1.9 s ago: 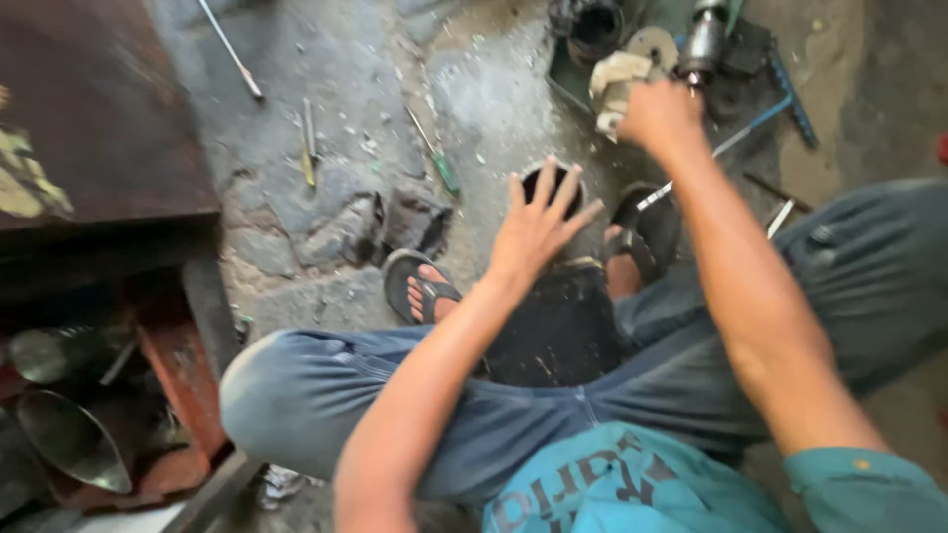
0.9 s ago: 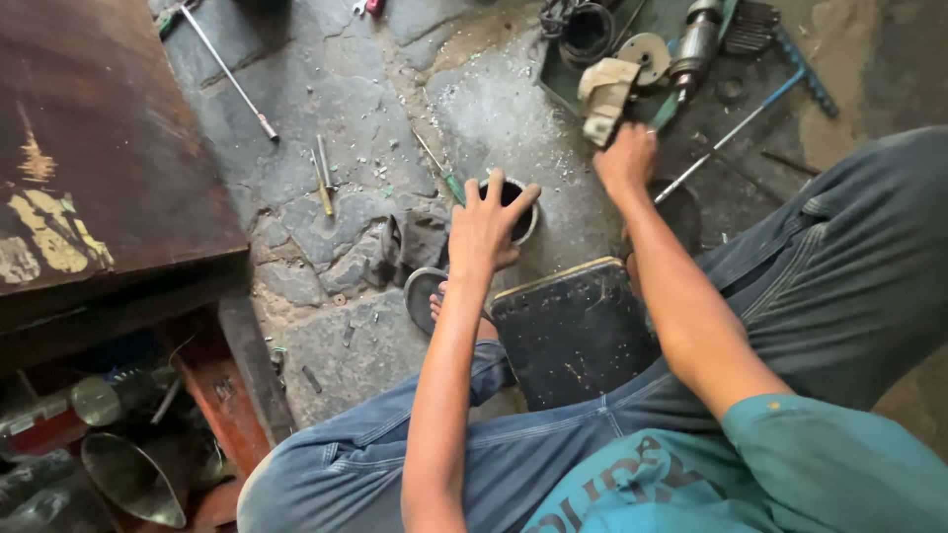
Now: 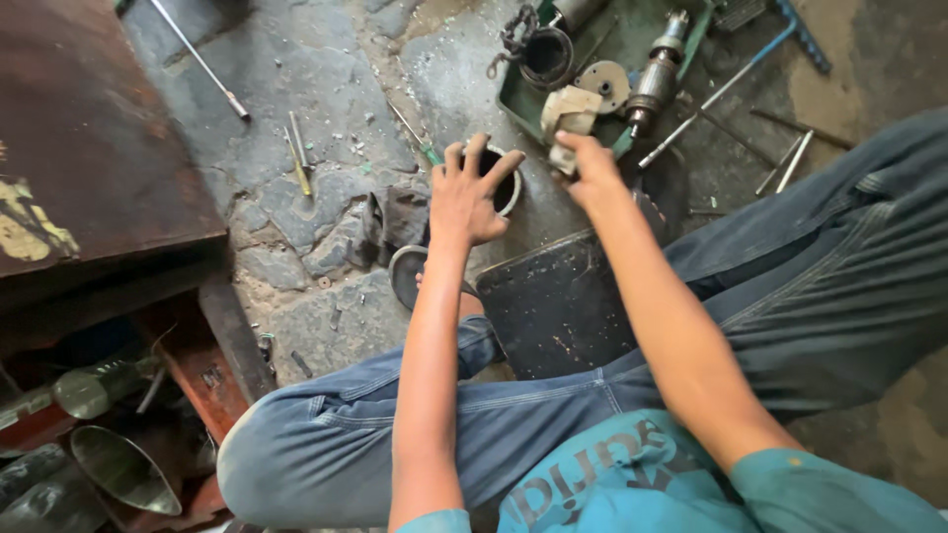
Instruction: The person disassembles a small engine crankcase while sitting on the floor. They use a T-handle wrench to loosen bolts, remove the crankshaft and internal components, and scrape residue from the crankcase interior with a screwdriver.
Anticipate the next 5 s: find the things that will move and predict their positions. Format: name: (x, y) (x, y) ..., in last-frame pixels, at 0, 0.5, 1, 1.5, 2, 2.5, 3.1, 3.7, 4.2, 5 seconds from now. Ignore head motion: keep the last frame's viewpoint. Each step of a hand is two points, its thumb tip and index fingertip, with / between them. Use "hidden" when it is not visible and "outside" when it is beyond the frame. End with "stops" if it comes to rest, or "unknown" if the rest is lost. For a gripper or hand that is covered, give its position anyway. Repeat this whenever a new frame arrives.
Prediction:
beige cast metal housing: (569, 121) (544, 7) (507, 159) (504, 158) (530, 153) (530, 153) (530, 153) (530, 153) (530, 153) (523, 159)
hollow metal cylinder: (489, 184) (513, 155) (494, 152) stops
left hand: (494, 217)/(521, 153) (512, 113)/(470, 100) (431, 164)/(456, 140) (392, 126)/(389, 135) (377, 47)/(367, 67) (345, 256)/(322, 258) (373, 352)/(371, 356) (379, 115)/(362, 120) (550, 74)/(539, 21) (560, 186)/(476, 147)
right hand: (556, 120)/(559, 123) (608, 17)/outside (564, 148)/(514, 113) (578, 146)/(523, 112) (542, 105)/(526, 60) (568, 6)/(586, 22) (668, 78)/(666, 59) (704, 36)/(668, 11) (673, 22)/outside (549, 145)/(580, 98)

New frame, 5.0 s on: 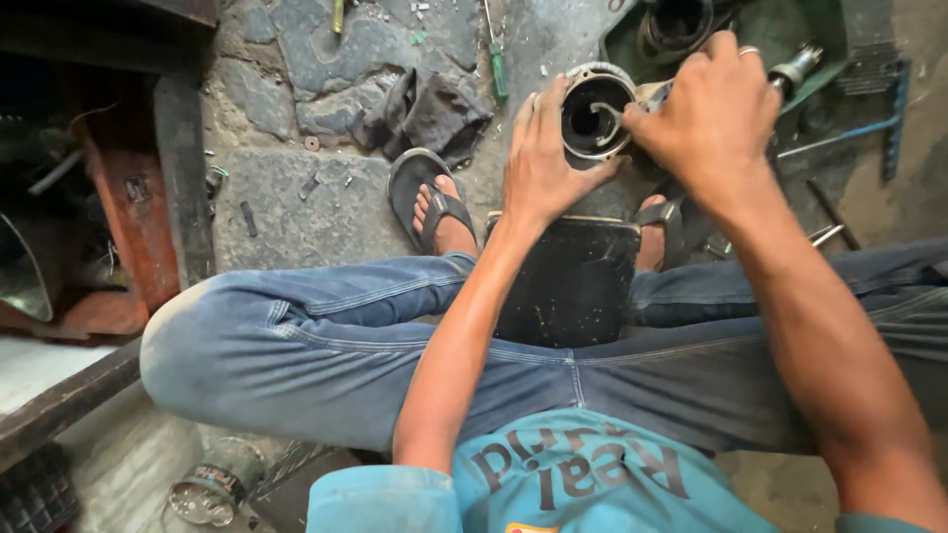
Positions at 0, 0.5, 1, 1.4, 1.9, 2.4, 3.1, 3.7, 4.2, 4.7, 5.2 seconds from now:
beige cast metal housing: (597, 116) (612, 127) (609, 129) (541, 266) (516, 306) (546, 281) (551, 283) (541, 241) (450, 226) (454, 289) (511, 272)
green-handled screwdriver: (495, 56) (495, 56) (495, 56) (495, 56) (495, 56) (495, 56) (495, 56) (495, 56) (495, 56) (477, 74) (509, 132)
left hand: (619, 162)/(559, 77) (630, 169)/(559, 99) (633, 163)/(548, 97) (599, 332)/(501, 211) (508, 287)/(469, 236) (471, 272)/(526, 228) (451, 263)/(538, 230) (435, 221)/(462, 175) (350, 241)/(405, 171) (362, 238)/(441, 221) (416, 233)/(503, 209)
right hand: (632, 114)/(689, 81) (656, 134)/(720, 119) (671, 82)/(700, 73) (611, 306)/(566, 227) (545, 398)/(554, 276) (555, 343)/(588, 274) (569, 340)/(596, 268) (553, 298)/(577, 217) (563, 97)/(544, 130) (465, 76)/(484, 64) (630, 256)/(631, 208)

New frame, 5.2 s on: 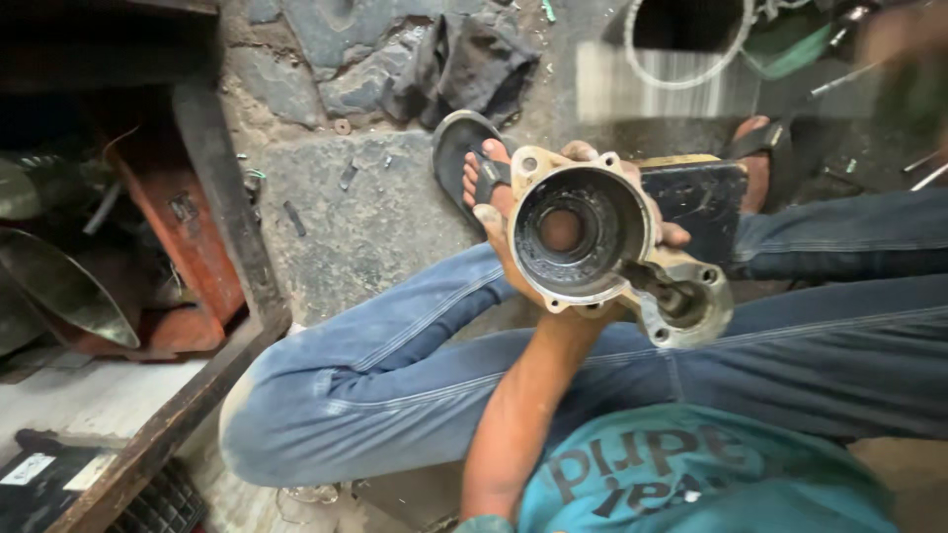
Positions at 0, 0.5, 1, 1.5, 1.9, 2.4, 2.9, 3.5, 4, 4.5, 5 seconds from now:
beige cast metal housing: (600, 241) (613, 241) (605, 250) (615, 265) (616, 268) (624, 277) (637, 292) (622, 276) (633, 284) (625, 254) (616, 256)
green-handled screwdriver: (582, 79) (689, 226) (655, 234) (652, 242) (649, 245) (653, 252) (662, 277) (670, 257) (695, 275) (711, 231) (683, 264)
left hand: (481, 212)/(581, 167) (487, 219)/(522, 142) (480, 214)/(594, 160) (525, 200)/(629, 200) (538, 206)/(639, 212) (544, 211)/(643, 218) (563, 222)/(656, 248) (554, 204)/(654, 218) (547, 217)/(611, 206) (542, 194)/(531, 136) (531, 202)/(594, 167)
right hand: (767, 205)/(760, 140) (738, 250)/(737, 199) (769, 286)/(700, 220) (758, 273)/(708, 235) (764, 259)/(705, 233) (769, 267)/(706, 244) (762, 292)/(726, 265) (754, 276)/(733, 251) (766, 323)/(761, 295) (770, 256)/(789, 247) (784, 297)/(759, 261)

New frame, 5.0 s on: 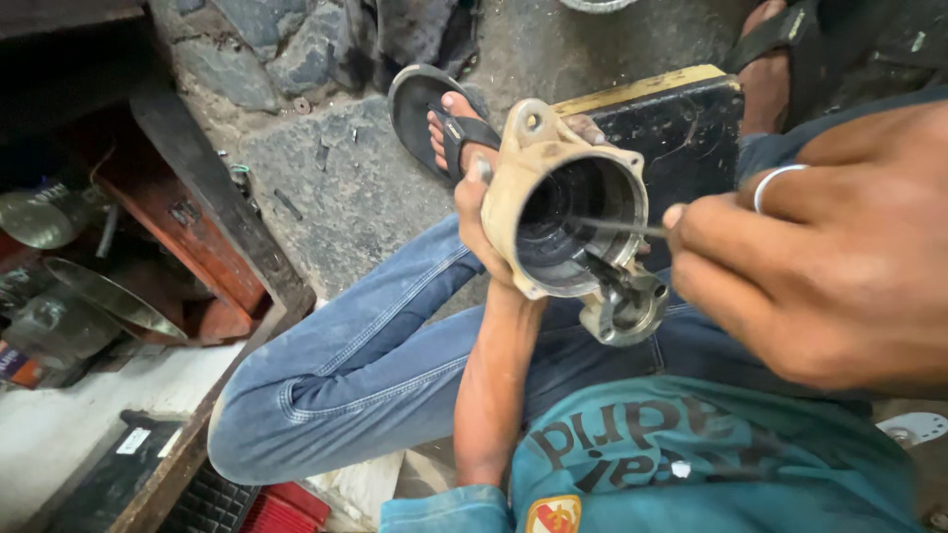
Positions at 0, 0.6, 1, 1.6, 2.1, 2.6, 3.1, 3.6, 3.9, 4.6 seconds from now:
beige cast metal housing: (572, 219) (555, 212) (545, 230) (549, 186) (553, 148) (658, 81) outside outside outside outside
green-handled screwdriver: (634, 228) (624, 203) (585, 226) (653, 178) (667, 147) (595, 218) (491, 322) hidden (483, 147) hidden
left hand: (465, 172)/(537, 117) (454, 174)/(466, 97) (453, 168)/(505, 104) (440, 170)/(532, 108) (408, 132)/(516, 36) (510, 21)/outside outside outside (448, 21)/(396, 17) (431, 29)/outside
right hand: (745, 264)/(710, 224) (721, 240)/(726, 212) (644, 269)/(645, 223) (678, 211)/(684, 150) (726, 78)/(638, 148) (799, 185)/(655, 129) (713, 2)/outside outside outside outside

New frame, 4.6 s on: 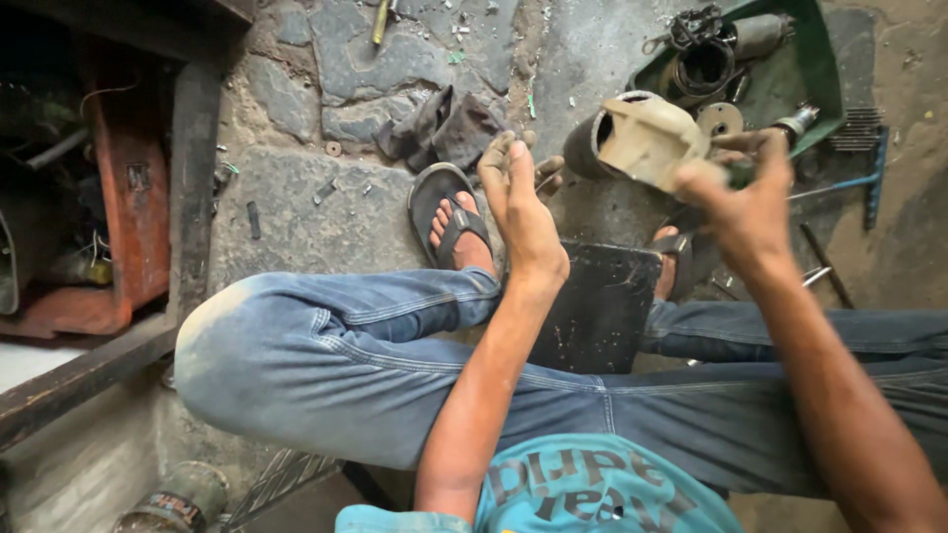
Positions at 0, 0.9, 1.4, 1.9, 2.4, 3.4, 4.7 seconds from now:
green-handled screwdriver: (736, 172) outside outside outside (748, 300) (744, 320) (744, 320)
black and yellow block: (595, 308) (595, 308) (594, 316) (550, 367) (561, 383) stops
left hand: (511, 151)/(512, 133) (649, 187)/(606, 103) (632, 242)/(624, 214) (591, 378)/(594, 326) (641, 292)/(653, 248) (715, 258)/(776, 218) (706, 388)/(745, 332)
right hand: (690, 173)/(728, 152) (931, 136)/(940, 153) outside/(930, 414) (831, 244)/(844, 234) (694, 302)/(714, 303) (769, 189)/(789, 183) (878, 363)/(805, 267)

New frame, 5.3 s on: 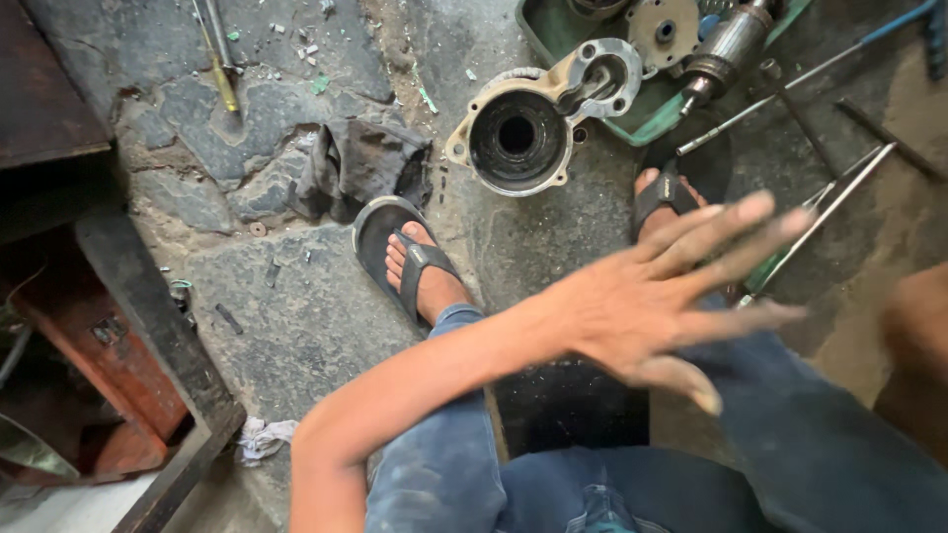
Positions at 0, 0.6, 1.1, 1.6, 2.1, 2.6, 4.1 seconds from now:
steel ring bearing: hidden hidden (694, 276) (675, 276) hidden hidden (738, 236)
left hand: (748, 416)/(831, 288) (730, 378)/(799, 297) (630, 237)/(742, 170) (594, 196)/(717, 163) (680, 341)/(696, 250) (711, 332)/(706, 324) (594, 227)/(736, 169)
right hand: outside/(815, 274) outside/(826, 246) (888, 332)/(688, 272) (835, 341)/(664, 271) outside/(816, 228) outside/(732, 272) outside/(740, 235)

